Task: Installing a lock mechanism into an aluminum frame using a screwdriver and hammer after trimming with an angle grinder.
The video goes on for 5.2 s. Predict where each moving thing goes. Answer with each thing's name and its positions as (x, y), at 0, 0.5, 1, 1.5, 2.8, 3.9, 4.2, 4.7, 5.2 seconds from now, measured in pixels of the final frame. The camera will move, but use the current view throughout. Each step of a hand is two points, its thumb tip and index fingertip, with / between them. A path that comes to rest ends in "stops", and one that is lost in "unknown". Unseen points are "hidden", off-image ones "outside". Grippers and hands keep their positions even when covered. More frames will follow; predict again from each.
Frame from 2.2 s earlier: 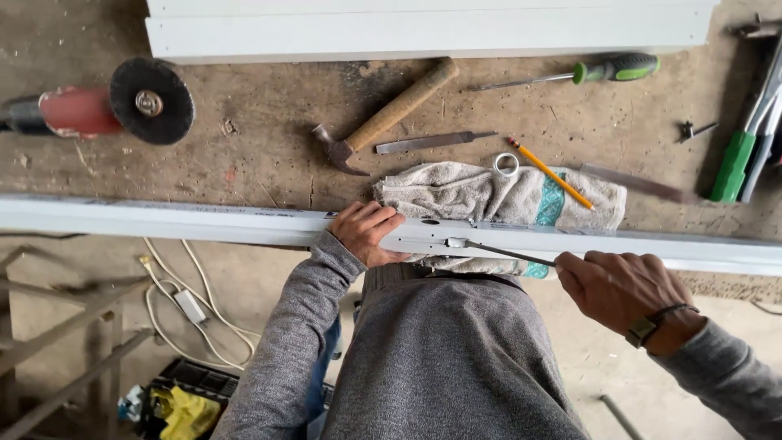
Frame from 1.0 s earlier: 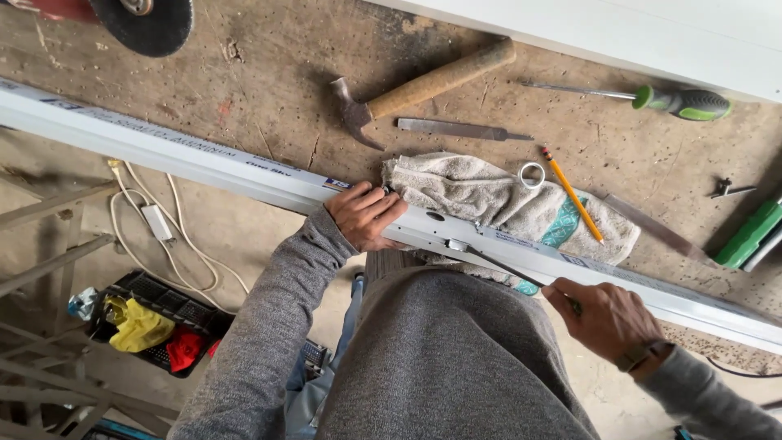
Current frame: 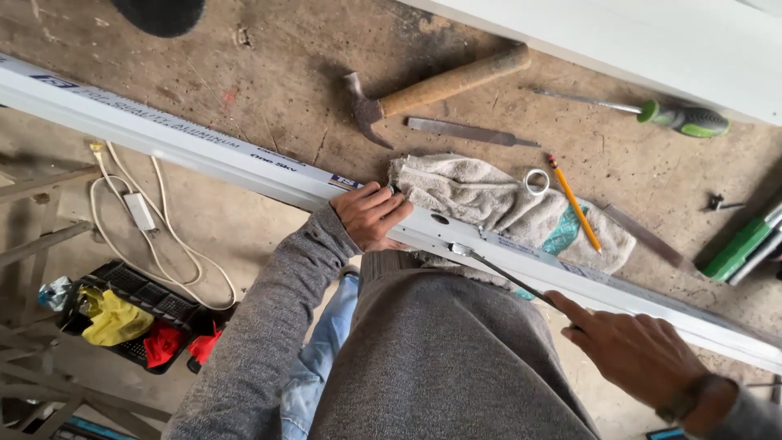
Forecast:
green and black screwdriver with dark shaft: (556, 304) (560, 294) (555, 286) (553, 275) (548, 286) (551, 318) (567, 314) (550, 311) (536, 305)
right hand: (566, 334)/(547, 288) (563, 317)/(564, 286) (562, 294)/(563, 288) (554, 277)/(558, 275) (546, 288)/(545, 286) (556, 346)/(535, 308) (575, 315)/(538, 290) (547, 330)/(548, 314) (531, 327)/(548, 315)

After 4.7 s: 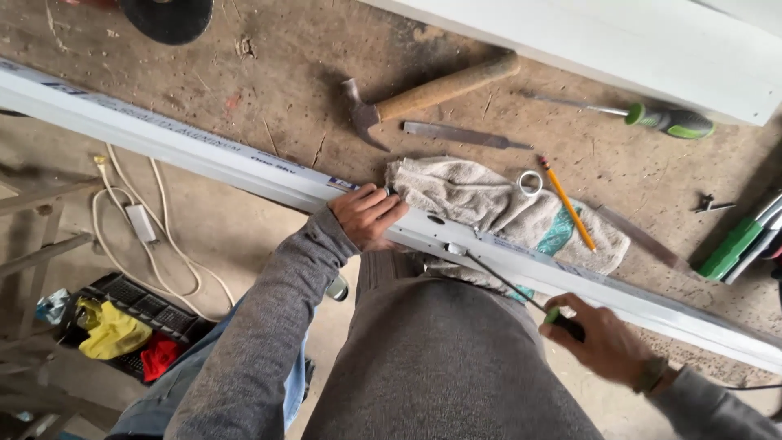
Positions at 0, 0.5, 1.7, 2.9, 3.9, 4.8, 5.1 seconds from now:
green and black screwdriver with dark shaft: (547, 313) (534, 309) (529, 283) (506, 274) (510, 270) (487, 272) (581, 305)
left hand: (406, 255)/(403, 204) (412, 257)/(404, 206) (410, 257)/(406, 205) (411, 250)/(404, 207) (399, 243)/(401, 199) (394, 240)/(393, 201) (401, 253)/(398, 198)
right hand: (545, 331)/(545, 317) (529, 330)/(547, 318) (536, 305)/(534, 292) (514, 284)/(515, 291) (515, 282)/(521, 287) (486, 279)/(502, 291) (587, 322)/(587, 316)

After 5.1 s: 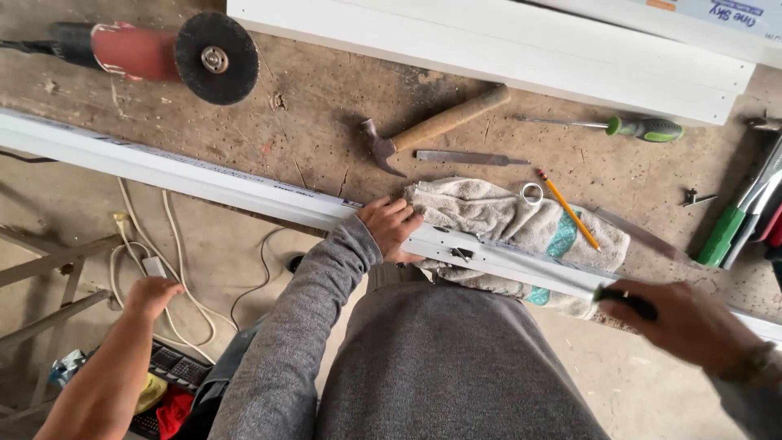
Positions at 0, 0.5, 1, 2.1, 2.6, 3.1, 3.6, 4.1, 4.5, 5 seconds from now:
long white aluminum frame with lock cutout: (431, 243) (455, 247) (462, 246) (445, 249) (445, 249) (450, 251) (445, 246) (447, 246) (444, 246) (438, 245)
green and black screwdriver with dark shaft: (596, 293) (560, 202) stops
left hand: (424, 266)/(417, 217) (470, 259)/(473, 246) (471, 254)/(467, 253) (312, 260)/(313, 256) (353, 246)/(354, 239) (439, 253)/(439, 241) (485, 269)/(474, 257) (475, 262)/(466, 259) (465, 262)/(455, 239) (460, 259)/(444, 228)
right hand: (604, 306)/(603, 303) (502, 267)/(505, 240) (498, 273)/(509, 245) (576, 229)/(587, 219) (575, 225)/(582, 211) (717, 232)/(738, 215) (595, 214)/(601, 204) (516, 272)/(525, 251) (599, 191)/(606, 181) (500, 170)/(501, 153)

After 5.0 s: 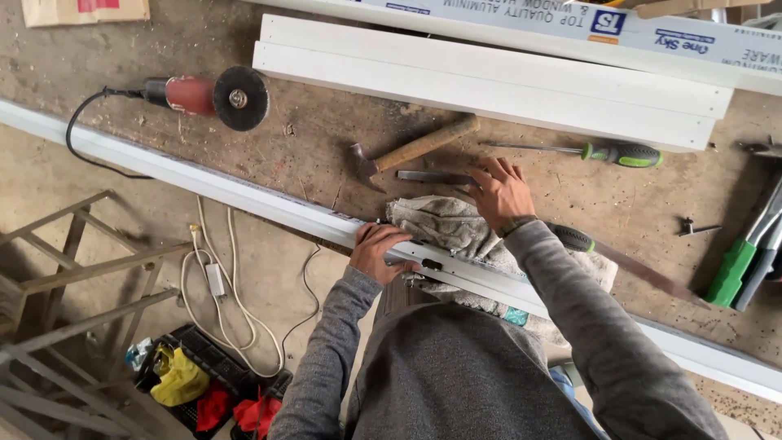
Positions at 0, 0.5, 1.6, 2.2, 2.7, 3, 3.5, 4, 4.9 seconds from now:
short flat metal file: (445, 178) (468, 181) (553, 156) stops
long rusty metal file: (643, 270) (643, 270) (643, 270) (568, 276) (465, 299) (460, 299) (450, 286) (454, 265) (433, 279)
left hand: (422, 267)/(410, 237) (434, 271)/(420, 240) (427, 276)/(419, 240) (422, 278)/(419, 234) (407, 274)/(410, 236) stops
right hand: (470, 188)/(469, 172) (488, 204)/(481, 183) (635, 223)/(642, 202) (577, 290)/(577, 289) (475, 334)/(468, 293) (463, 337)/(460, 295) (452, 305)/(444, 278) (447, 270)/(451, 263) (437, 315)/(438, 279)

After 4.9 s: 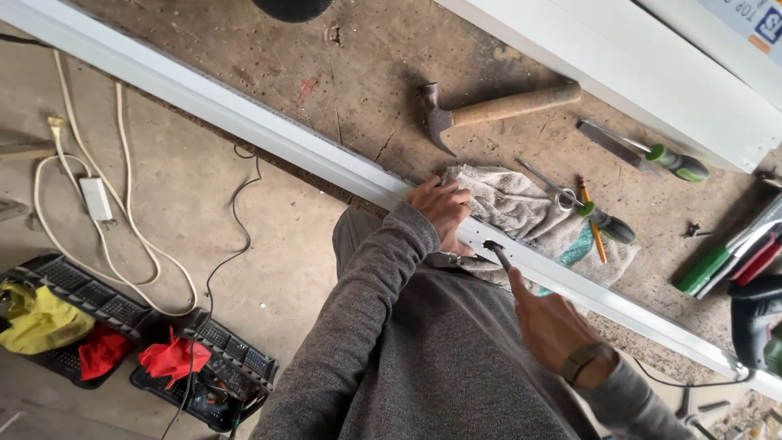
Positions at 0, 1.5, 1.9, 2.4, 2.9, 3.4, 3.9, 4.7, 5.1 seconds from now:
long rusty metal file: (511, 270) (609, 254) (621, 238) stops
left hand: (472, 256)/(460, 214) (483, 256)/(480, 240) (508, 251)/(490, 249) (498, 255)/(486, 249) (477, 238)/(470, 210) (469, 258)/(470, 230) (481, 282)/(482, 270) (484, 271)/(479, 260) (479, 270)/(489, 262)
right hand: (516, 310)/(512, 270) (624, 281)/(618, 263) (559, 262)/(560, 252) (579, 241)/(581, 238) (513, 265)/(496, 252) (511, 282)/(522, 241) stops

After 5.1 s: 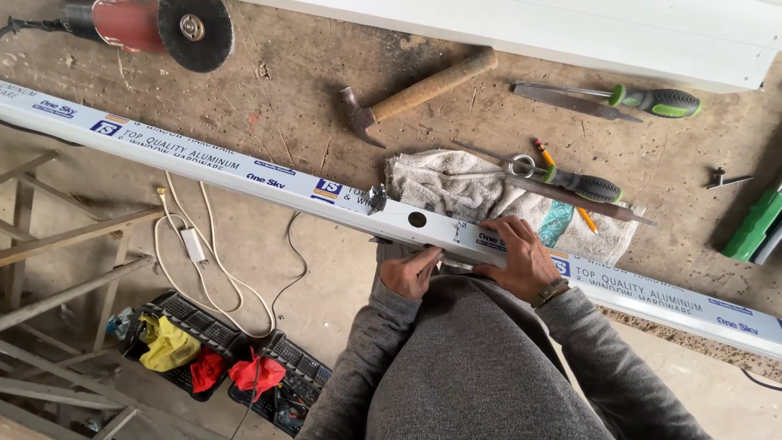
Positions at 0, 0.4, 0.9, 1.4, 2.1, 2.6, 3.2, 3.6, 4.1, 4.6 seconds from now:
green and black screwdriver with dark shaft: (549, 175) (549, 175) (548, 175) (558, 150) (570, 138) stops
long rusty metal file: (578, 202) (578, 202) (578, 202) (578, 202) (578, 202) (569, 194) (441, 277) (421, 267) (406, 243) (387, 240)
left hand: (437, 257)/(444, 247) (364, 251)/(357, 244) (394, 233)/(404, 200) (441, 234)/(423, 213) (427, 245)/(428, 205) (422, 243)/(427, 207) (423, 241)/(424, 202) (424, 244)/(424, 205) (424, 233)/(421, 207) (423, 235)/(421, 208)
right hand: (470, 267)/(481, 223) (478, 272)/(481, 222) (571, 201)/(577, 182) (573, 188)/(583, 157) (573, 160)/(593, 135) (563, 199)/(569, 186) (464, 288)/(455, 267) (454, 284)/(447, 254) (429, 264)/(432, 240) (417, 264)/(418, 234)

